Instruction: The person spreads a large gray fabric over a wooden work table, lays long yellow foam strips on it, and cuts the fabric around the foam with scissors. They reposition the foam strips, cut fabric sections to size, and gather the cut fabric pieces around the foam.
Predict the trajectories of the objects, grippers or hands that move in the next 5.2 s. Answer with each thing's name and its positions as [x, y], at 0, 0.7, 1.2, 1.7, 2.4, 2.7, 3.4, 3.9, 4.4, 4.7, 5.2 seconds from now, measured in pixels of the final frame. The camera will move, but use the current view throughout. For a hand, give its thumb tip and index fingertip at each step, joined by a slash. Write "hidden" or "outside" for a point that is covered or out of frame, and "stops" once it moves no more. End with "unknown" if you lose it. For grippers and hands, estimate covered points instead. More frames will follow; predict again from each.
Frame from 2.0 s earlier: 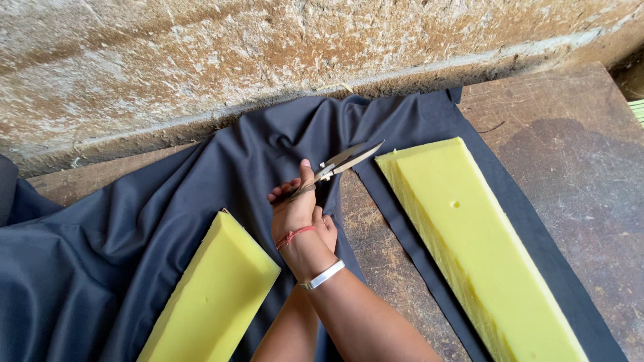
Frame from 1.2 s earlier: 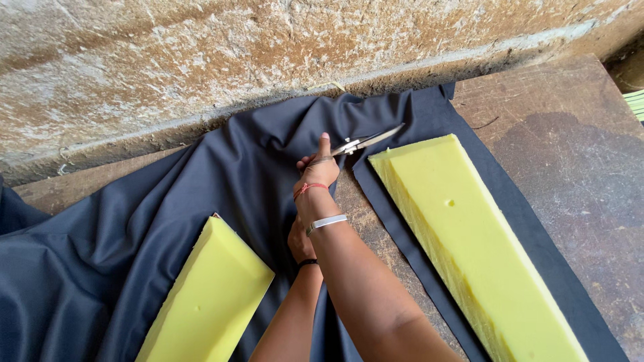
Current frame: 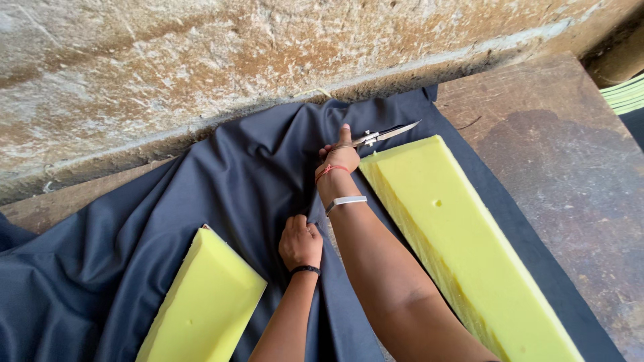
large metal scissors: [371, 139] [406, 123] [458, 124] outside outside stops
long yellow foam strip: [466, 251] [466, 251] [466, 251] [466, 251] outside outside outside outside outside stops
large gray fabric sheet: [161, 229] [170, 222] [179, 211] [225, 204] [268, 311] stops
cut gray fabric piece: [528, 241] [528, 241] [528, 241] [528, 241] [528, 241] [528, 241] [488, 244] [555, 266] [569, 292] [602, 354] outside
left hand: [306, 223]/[304, 224] [305, 224]/[303, 224] [304, 221]/[302, 222] [304, 217]/[303, 216] outside outside outside outside outside [457, 273]/[463, 261] [472, 322]/[464, 310]
right hand: [354, 110]/[339, 130] [387, 92]/[376, 118] [435, 113]/[437, 130] [640, 312]/outside outside outside outside outside outside outside outside

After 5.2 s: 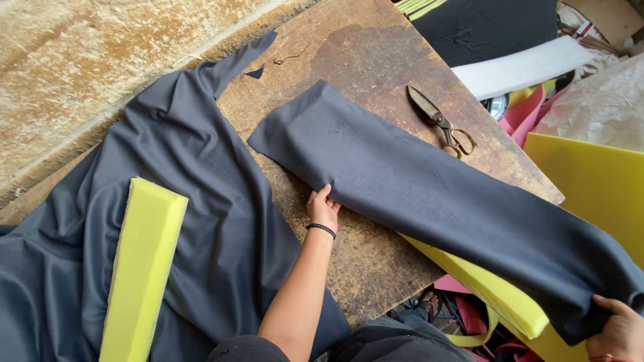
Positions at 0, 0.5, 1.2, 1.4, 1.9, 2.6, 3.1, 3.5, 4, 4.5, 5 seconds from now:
cut gray fabric piece: [443, 201] [390, 199] [381, 204] [379, 196] [398, 204] [401, 204] [408, 218] [394, 207] [380, 184] [243, 194] outside
left hand: [327, 181]/[324, 176] [376, 218]/[370, 215] [373, 234]/[368, 234] [369, 231]/[363, 228] [297, 151]/[293, 149] [272, 125]/[266, 123] [350, 173]/[337, 148] [402, 257]/[408, 221] [403, 266]/[398, 255] [306, 354]/[299, 346] outside
right hand: [594, 289]/[595, 282] [567, 296]/[567, 291] [534, 303]/[526, 309] [549, 304]/[558, 305] [439, 246]/[448, 224] [440, 269]/[459, 236] [438, 272]/[453, 238] [488, 318]/[521, 279] [488, 248]/[498, 246] [361, 222]/[368, 215] outside

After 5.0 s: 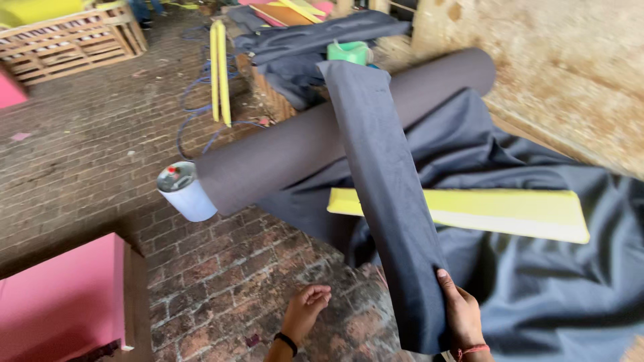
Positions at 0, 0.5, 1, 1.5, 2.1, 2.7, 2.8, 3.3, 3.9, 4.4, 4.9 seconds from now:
cut gray fabric piece: [390, 201] [352, 145] [314, 108] [297, 107] [315, 73] [335, 68] [334, 73] [335, 69] [335, 69] hidden hidden
left hand: [326, 294]/[329, 290] [276, 223]/[278, 219] [221, 168]/[224, 164] [199, 134]/[208, 134] [243, 70]/[253, 74] [275, 53]/[279, 61] [277, 58]/[277, 68] [266, 52]/[265, 48] [230, 140]/[233, 137] [273, 222]/[280, 223] [309, 275]/[318, 277]
right hand: [444, 273]/[435, 285] [361, 177]/[366, 189] [302, 130]/[309, 142] [247, 112]/[259, 123] [266, 85]/[275, 92] [270, 65]/[280, 72] [268, 75]/[275, 80] [265, 110]/[272, 115] [177, 216]/[183, 222] [196, 287]/[203, 295] outside

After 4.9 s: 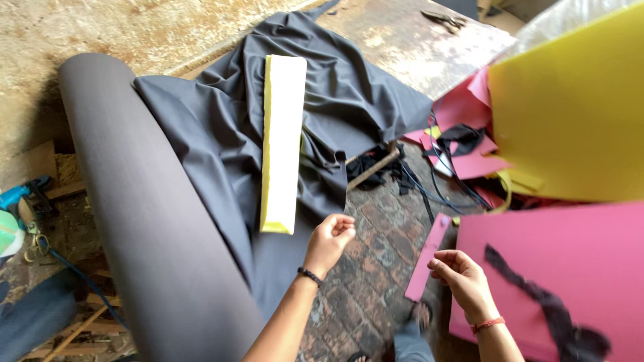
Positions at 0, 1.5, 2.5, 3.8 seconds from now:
large gray fabric sheet: [312, 126] [300, 120] [247, 104] [260, 89]
left hand: [352, 230]/[351, 222] [316, 160]/[292, 153] [226, 95]/[209, 89] [223, 73]/[217, 79]
right hand: [437, 261]/[435, 256] [375, 109]/[382, 104] [294, 78]/[299, 75] [299, 53]/[285, 55]

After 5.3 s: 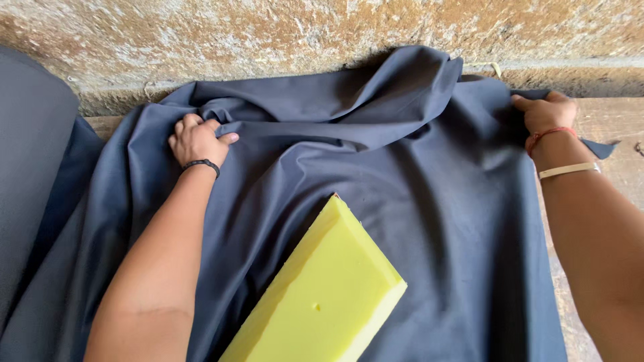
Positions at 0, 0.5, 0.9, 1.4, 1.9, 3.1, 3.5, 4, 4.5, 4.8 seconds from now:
long yellow foam strip: [314, 297] [314, 297] [314, 297] [314, 297] outside outside [498, 352] [503, 356] outside [503, 340]
large gray fabric sheet: [322, 181] [323, 178] [338, 182] [354, 202] [323, 348] outside outside outside outside outside
left hand: [234, 133]/[213, 121] [219, 134]/[202, 115] [270, 150]/[254, 119] [236, 308]/[222, 280] outside outside outside outside outside outside
right hand: [513, 92]/[525, 92] [531, 78]/[550, 85] [514, 121]/[525, 127] [518, 284]/[514, 286] outside outside outside outside outside outside

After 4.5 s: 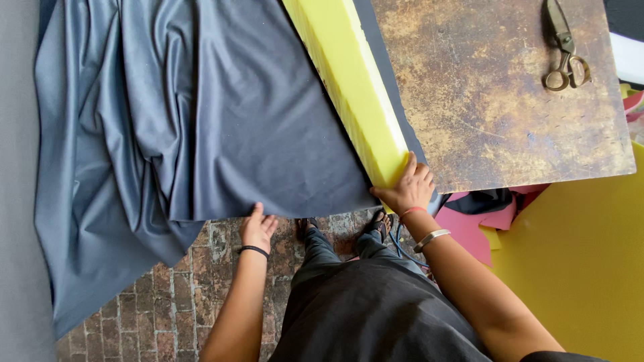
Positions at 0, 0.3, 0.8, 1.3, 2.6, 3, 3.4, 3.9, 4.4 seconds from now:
large metal scissors: [565, 44] [565, 44] [565, 44] [565, 44] [556, 33] [544, 43] [518, 146] [477, 202] [480, 198]
long yellow foam strip: [347, 85] [331, 48] [339, 45] [331, 43] [348, 79] [342, 93] [346, 94] [351, 103] [351, 103]
large gray fabric sheet: [226, 116] [212, 97] [209, 82] [218, 100] [218, 100] [218, 100] [218, 100] [231, 145] [242, 152]
left hand: [261, 198]/[262, 202] [268, 201]/[266, 205] [265, 200]/[270, 210] [304, 178]/[306, 182] [374, 170]/[330, 163] [376, 172]/[328, 165] [370, 171]/[330, 169] [368, 188]/[369, 191] [414, 190]/[416, 194]
right hand: [372, 193]/[414, 153] [369, 180]/[409, 143] [362, 171]/[400, 137] [357, 174]/[395, 141] [541, 58]/[549, 52] [517, 81]/[525, 73] [487, 172]/[491, 179] [486, 226]/[486, 228] [501, 222]/[503, 218]

